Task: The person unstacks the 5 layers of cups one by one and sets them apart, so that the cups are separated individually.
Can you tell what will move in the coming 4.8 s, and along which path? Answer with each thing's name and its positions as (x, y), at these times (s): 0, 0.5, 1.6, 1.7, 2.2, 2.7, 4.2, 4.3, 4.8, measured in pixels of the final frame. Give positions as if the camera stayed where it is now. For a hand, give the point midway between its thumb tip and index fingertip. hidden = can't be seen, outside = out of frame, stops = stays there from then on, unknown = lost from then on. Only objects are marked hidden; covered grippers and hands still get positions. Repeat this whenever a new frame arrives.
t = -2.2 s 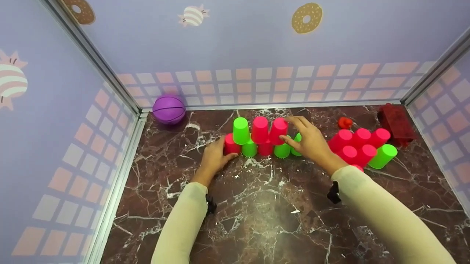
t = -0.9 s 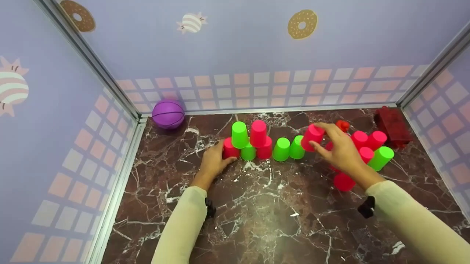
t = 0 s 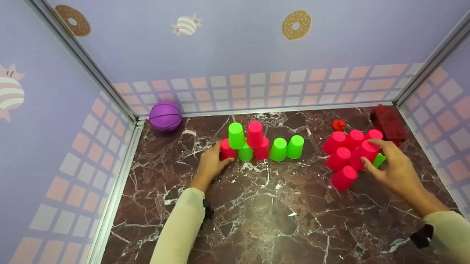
pink plastic cup: (364, 154) (369, 168) (363, 173) stops
pink plastic cup: (255, 134) (255, 134) (255, 134) (255, 134) (255, 134) (255, 134) (259, 133) (262, 132) (293, 135)
right hand: (363, 149) (366, 160) (360, 150) (353, 143) (292, 129) (260, 131) (255, 127) (259, 127) (291, 129)

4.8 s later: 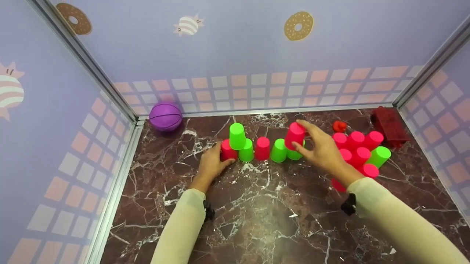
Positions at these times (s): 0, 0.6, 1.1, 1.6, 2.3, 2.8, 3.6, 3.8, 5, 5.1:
pink plastic cup: (295, 136) (345, 145) (380, 155) (396, 162) (386, 175) stops
right hand: (292, 130) (344, 139) (377, 149) (394, 156) (385, 171) (384, 159) (308, 132) (285, 129) (233, 133) (233, 134)

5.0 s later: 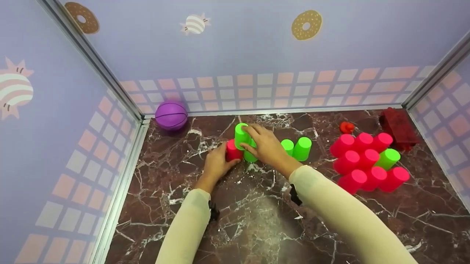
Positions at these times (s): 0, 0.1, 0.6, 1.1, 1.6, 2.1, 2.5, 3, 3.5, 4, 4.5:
green plastic cup: (242, 136) (241, 136) (242, 137) (253, 137) (283, 145) (304, 157) (321, 167) (334, 186) (349, 201) (357, 204) (358, 204)
right hand: (239, 133) (238, 134) (238, 134) (249, 135) (279, 142) (304, 154) (321, 165) (333, 184) (349, 199) (358, 202) (357, 199)

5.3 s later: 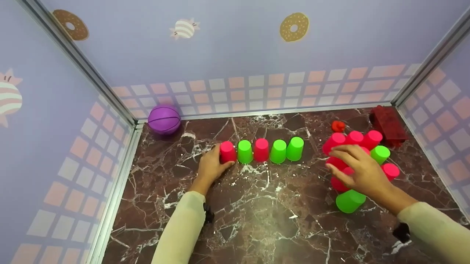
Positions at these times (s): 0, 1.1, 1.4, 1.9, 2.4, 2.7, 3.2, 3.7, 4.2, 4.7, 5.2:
green plastic cup: (295, 149) (293, 149) (295, 147) (307, 143) stops
green plastic cup: (278, 151) (278, 151) (278, 151) (278, 151) (278, 151) (278, 151) (278, 151) (276, 152) (279, 152) (306, 156) (313, 160)
right hand: (325, 157) (292, 144) (296, 140) (309, 137) (307, 135) (298, 132) (280, 140) (272, 145) (278, 146) (304, 150) (312, 153)

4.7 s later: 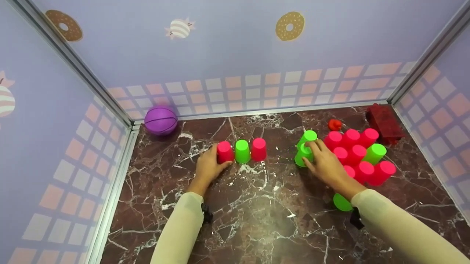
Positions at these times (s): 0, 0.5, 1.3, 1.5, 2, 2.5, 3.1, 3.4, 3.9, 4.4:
right hand: (301, 149) (309, 152) (307, 146) (304, 142) (282, 137) (262, 142) (254, 145) stops

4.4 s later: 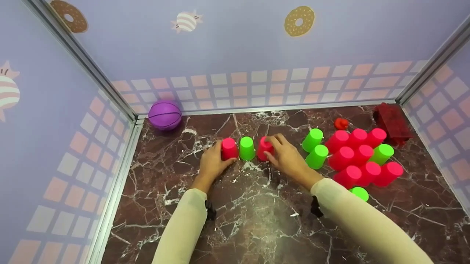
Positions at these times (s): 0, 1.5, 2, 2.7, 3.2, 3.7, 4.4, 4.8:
pink plastic cup: (264, 149) (324, 176) stops
green plastic cup: (247, 148) (247, 148) (247, 148) (247, 148) (247, 148) (245, 149) (245, 149) (265, 146)
right hand: (262, 144) (318, 172) (319, 170) (292, 152) (256, 147) (242, 143) (243, 145) (263, 140)

